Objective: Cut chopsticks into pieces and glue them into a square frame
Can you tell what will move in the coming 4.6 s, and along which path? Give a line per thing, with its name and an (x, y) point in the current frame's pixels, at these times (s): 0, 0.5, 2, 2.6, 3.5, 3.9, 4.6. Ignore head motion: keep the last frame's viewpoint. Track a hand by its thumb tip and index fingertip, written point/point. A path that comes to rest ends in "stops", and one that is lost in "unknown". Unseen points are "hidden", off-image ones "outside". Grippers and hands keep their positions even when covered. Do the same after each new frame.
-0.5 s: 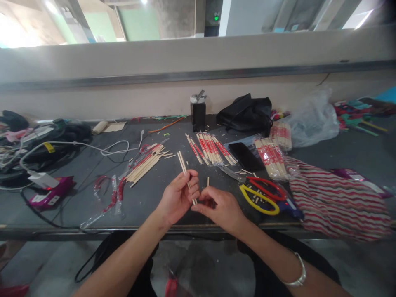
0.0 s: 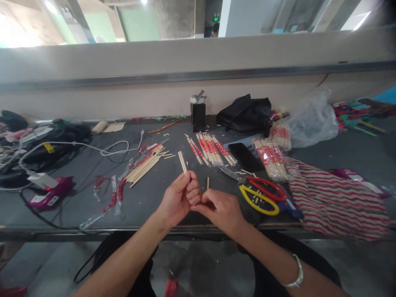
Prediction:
pair of wooden chopsticks: hidden hidden (177, 177) (181, 162) (249, 177) (227, 191) (206, 205)
single wooden chopstick: (185, 171) (172, 162) (159, 174) stops
red and clear chopstick wrapper: hidden hidden (177, 177) (183, 166) hidden hidden hidden
left hand: (192, 174)/(193, 178) (177, 166)/(179, 170) (172, 163)/(181, 163) (193, 176)/(197, 188) outside (204, 187)/(208, 194) (202, 195)/(201, 202)
right hand: (193, 205)/(204, 207) (207, 176)/(209, 179) (195, 202)/(195, 207) (194, 204)/(197, 212) (282, 151)/(282, 158) (250, 160)/(247, 165) (227, 167)/(223, 173)

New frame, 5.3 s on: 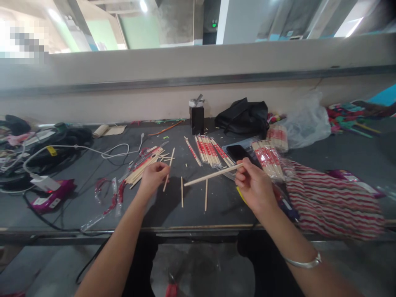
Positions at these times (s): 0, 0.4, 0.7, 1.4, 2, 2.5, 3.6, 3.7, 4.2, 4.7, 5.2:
scissors with red and yellow handles: (243, 191) (243, 191) (243, 191) (243, 191) (243, 191) (243, 191) (245, 189) (245, 189) (270, 228) outside outside
pair of wooden chopsticks: (213, 174) (191, 170) (183, 173) (173, 176) (184, 188) (202, 210) (191, 205) (193, 207) (186, 235) outside outside
single wooden chopstick: (169, 169) (182, 179) (176, 176) (171, 178) (182, 179) (204, 203) hidden hidden hidden hidden hidden
left hand: (169, 171)/(168, 173) (186, 175)/(184, 167) (174, 168)/(175, 166) (171, 166)/(174, 164) (187, 174)/(192, 176) (214, 196)/(217, 202) (205, 195)/(204, 203) (207, 198)/(205, 207) (202, 222)/(199, 232) outside outside
right hand: (242, 159)/(239, 163) (222, 169)/(219, 171) (210, 178)/(207, 184) (186, 208)/(187, 203) (190, 209)/(192, 215) (216, 178)/(213, 183) (252, 193)/(244, 179) (251, 194)/(242, 177) (261, 225)/(244, 200) outside/(230, 291) outside

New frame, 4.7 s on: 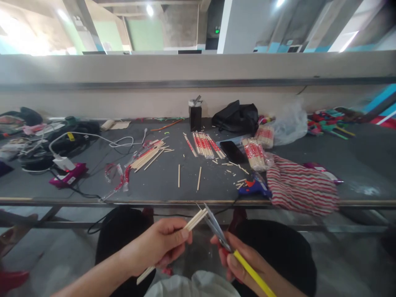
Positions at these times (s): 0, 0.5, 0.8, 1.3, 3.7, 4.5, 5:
scissors with red and yellow handles: (234, 252) (237, 271) (236, 287) outside (238, 276) (218, 200) (210, 187)
pair of wooden chopsticks: (173, 245) (177, 266) (180, 280) outside (180, 270) (181, 204) (195, 159)
left hand: (194, 231)/(189, 243) (199, 256)/(192, 269) (203, 272)/(195, 288) (201, 284)/outside (198, 263)/(190, 279) (196, 206)/(192, 215) (199, 162)/(205, 164)
right hand: (228, 256)/(212, 242) (229, 273)/(214, 260) (225, 291)/(215, 277) outside (223, 264)/(222, 252) (206, 197)/(202, 194) unknown

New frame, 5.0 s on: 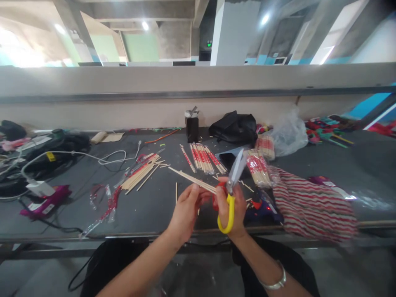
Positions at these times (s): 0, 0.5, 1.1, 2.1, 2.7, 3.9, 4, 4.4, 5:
scissors with red and yellow handles: (215, 220) (207, 206) (214, 221) (227, 234) outside outside outside outside outside
pair of wooden chopsticks: (195, 181) (178, 186) (180, 192) (188, 203) outside outside outside outside outside
left hand: (199, 186)/(206, 186) (181, 183)/(184, 182) (183, 188)/(187, 189) (194, 204)/(193, 215) outside outside outside outside outside

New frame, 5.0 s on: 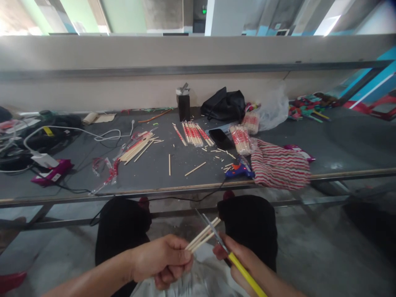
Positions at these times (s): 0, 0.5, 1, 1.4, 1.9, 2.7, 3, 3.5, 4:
scissors with red and yellow handles: (229, 254) (231, 277) (233, 262) (214, 187) (202, 150) (212, 155) (211, 154) (198, 170) (195, 174)
pair of wooden chopsticks: (191, 247) (197, 269) (185, 248) (187, 203) (169, 160) (152, 137) (178, 150) (177, 154) (178, 157)
single wooden chopstick: hidden hidden hidden hidden (183, 164) (156, 155) (146, 152) stops
left hand: (198, 256)/(187, 271) (205, 283)/outside (191, 251)/(184, 266) (193, 201)/(195, 212) (172, 162)/(171, 170) (157, 140)/(161, 145) (180, 146)/(184, 148) (178, 150)/(180, 152) (182, 153)/(183, 156)
right hand: (221, 266)/(211, 248) (220, 291)/(217, 276) (217, 259)/(214, 249) (195, 188)/(198, 174) (187, 149)/(194, 142) (199, 157)/(201, 145) (196, 159)/(199, 146) (189, 172)/(191, 156) (187, 174)/(189, 160)

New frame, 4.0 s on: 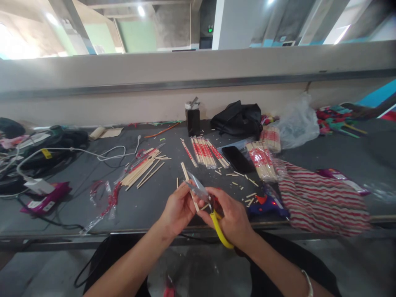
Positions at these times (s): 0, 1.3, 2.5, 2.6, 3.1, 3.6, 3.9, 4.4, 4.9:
scissors with red and yellow handles: (212, 213) (283, 296) outside outside outside outside outside outside outside
pair of wooden chopsticks: (190, 187) (222, 296) outside outside outside outside outside outside outside
left hand: (194, 182)/(196, 186) outside outside outside outside outside outside outside outside
right hand: (201, 211)/(204, 192) outside/(253, 281) outside/(252, 291) outside/(250, 290) outside outside outside outside outside

